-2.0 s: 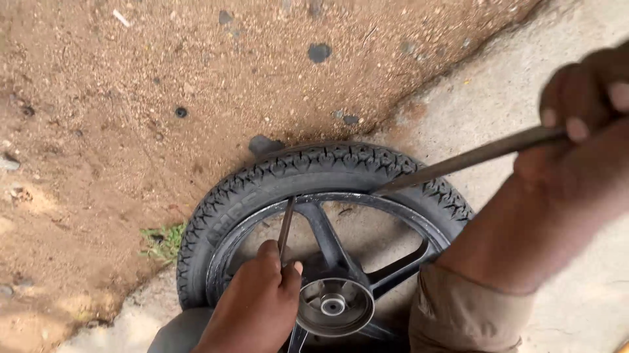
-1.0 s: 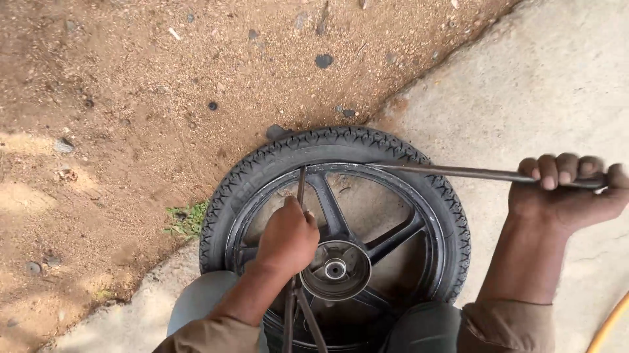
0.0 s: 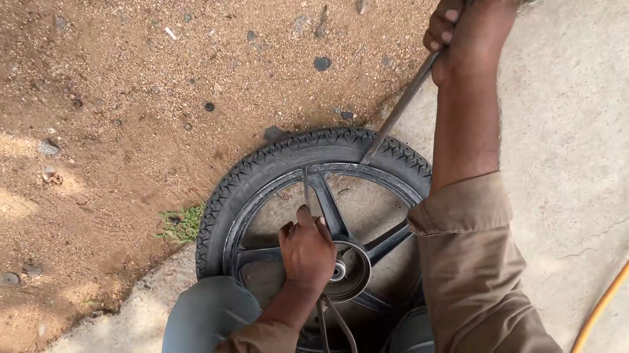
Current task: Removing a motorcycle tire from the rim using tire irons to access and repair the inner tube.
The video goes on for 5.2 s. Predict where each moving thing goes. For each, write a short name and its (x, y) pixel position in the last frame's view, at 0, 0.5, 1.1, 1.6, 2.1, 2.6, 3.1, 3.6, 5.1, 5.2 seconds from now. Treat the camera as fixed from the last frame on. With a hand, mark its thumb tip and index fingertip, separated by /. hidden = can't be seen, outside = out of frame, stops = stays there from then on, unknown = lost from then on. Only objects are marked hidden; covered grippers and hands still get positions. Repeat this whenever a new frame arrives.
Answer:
long straight steel tire iron: (413, 88) (436, 100) (422, 103) (454, 198) (406, 135) (338, 99) (373, 144) (348, 185) (335, 213) (347, 207)
loop-handled steel tire iron: (314, 255) (286, 246) (337, 242) (279, 280) (284, 299) (266, 266) (272, 266) (252, 284) (234, 194) (227, 174)
left hand: (321, 220)/(310, 213) (313, 235)/(296, 233) (367, 314)/(334, 315) (312, 342)/outside outside (287, 345)/(305, 291) (278, 323)/(293, 287) (281, 298)/(280, 290) (226, 201)/(221, 197) (235, 169)/(225, 170)
right hand: outside/(466, 5) (539, 12)/(491, 41) (506, 8)/(459, 46) (535, 219)/(526, 225) (515, 75)/(494, 107) outside/(359, 8) (474, 66)/(416, 101) (394, 122)/(375, 134) (376, 185)/(358, 188) (378, 188)/(358, 190)

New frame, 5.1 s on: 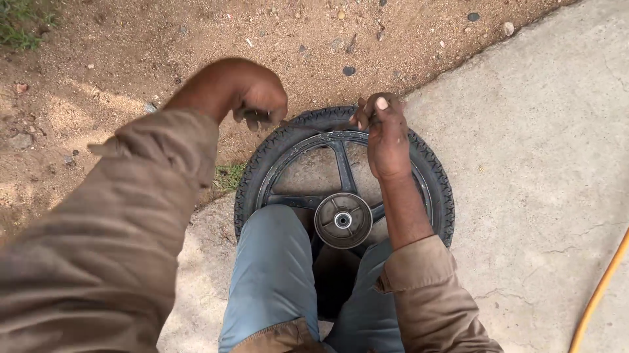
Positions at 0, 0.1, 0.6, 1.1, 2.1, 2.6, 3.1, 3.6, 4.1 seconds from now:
long straight steel tire iron: (354, 125) (362, 121) (363, 129) (357, 135) (348, 146) (343, 162) (339, 154) hidden hidden
loop-handled steel tire iron: (283, 124) (281, 108) (296, 137) (287, 131) (299, 151) (292, 164) (296, 158) (296, 151) (295, 145)
left hand: (278, 125)/(273, 127) (288, 103)/(279, 108) (320, 131)/(312, 131) (314, 130)/(310, 130) (312, 165)/(302, 156) (312, 174)/(300, 155) (310, 164)/(302, 149) (323, 151)/(321, 151) (313, 146)/(312, 145)
right hand: (381, 99)/(370, 111) (382, 102)/(370, 113) (381, 104)/(373, 111) (359, 145)/(365, 143) (358, 165)/(362, 166) (360, 173)/(364, 173) (358, 173)/(364, 169) (363, 162)/(368, 161) (353, 169)/(358, 162)

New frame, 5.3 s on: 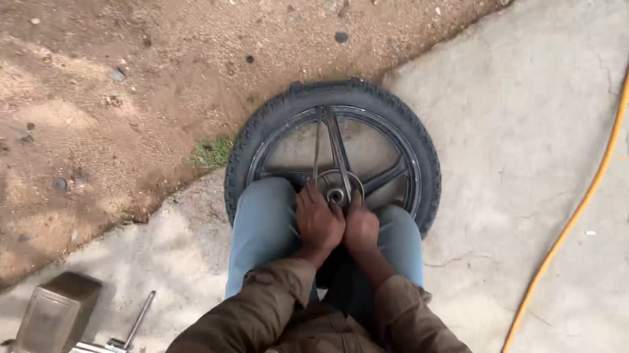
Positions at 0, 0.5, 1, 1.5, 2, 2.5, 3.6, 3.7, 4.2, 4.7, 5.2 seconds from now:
long straight steel tire iron: (342, 167) (354, 205) (383, 182) (407, 197) (435, 151) (405, 107) (404, 107) (403, 106) (409, 118) (403, 107) (407, 123)
loop-handled steel tire iron: (316, 175) (321, 220) (323, 221) (320, 218) (326, 220) (318, 208) (303, 186) (305, 196) (333, 229) (329, 221) (328, 222)
left hand: (341, 251)/(316, 228) (348, 243)/(316, 224) (354, 245)/(317, 226) (352, 241)/(315, 224) (352, 244)/(319, 225) (338, 241)/(308, 209) (326, 206)/(318, 208) (326, 223)/(323, 219) (370, 261)/(334, 234) (369, 253)/(327, 228) (371, 255)/(327, 228)
right hand: (343, 253)/(364, 234) (367, 240)/(375, 237) (419, 198)/(425, 192) (433, 223)/(437, 225) (472, 95)/(466, 105) (447, 45)/(438, 58) (448, 57)/(435, 76) (450, 52)/(432, 64) (450, 53)/(444, 70) (443, 38)/(434, 53) (455, 64)/(444, 92)

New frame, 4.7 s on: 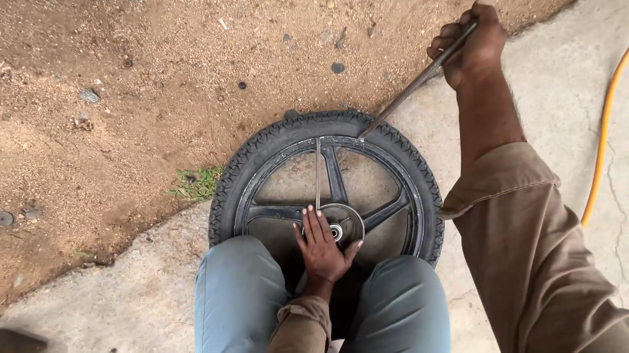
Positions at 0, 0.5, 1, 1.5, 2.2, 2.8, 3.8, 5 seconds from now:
long straight steel tire iron: (418, 82) (432, 105) (436, 154) (398, 190) (368, 195) (359, 187) (365, 190) (348, 194)
loop-handled steel tire iron: (318, 204) (317, 204) (316, 202) (322, 197) (328, 202) (319, 194) (308, 203) (305, 197)
left hand: (359, 241)/(316, 211) (360, 242)/(316, 211) (362, 242)/(314, 206) (364, 241)/(317, 204) (349, 226)/(315, 206) (344, 218)/(302, 199) (332, 235)/(291, 199) (318, 261)/(289, 199)
right hand: (481, 3)/(467, 20) (506, 40)/(483, 73) (500, 145)/(477, 160) (419, 239)/(401, 244) (359, 255)/(371, 251) (356, 245)/(367, 237) (361, 248)/(365, 241) (318, 252)/(336, 244)

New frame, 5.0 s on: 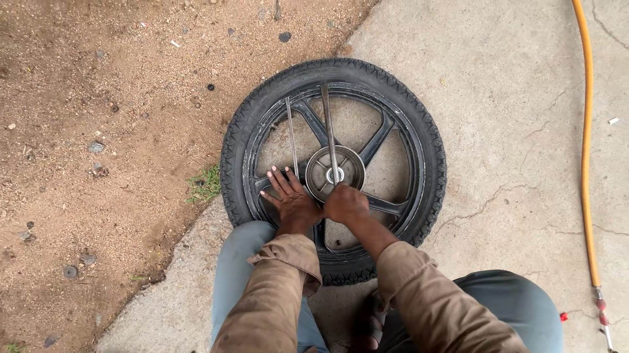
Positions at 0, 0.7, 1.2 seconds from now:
long straight steel tire iron: (331, 143) (365, 127) (320, 154)
left hand: (333, 212)/(283, 170) (334, 214)/(283, 170) (314, 199)/(279, 166)
right hand: (328, 204)/(345, 193) (402, 171)/(405, 163) (318, 212)/(331, 208)

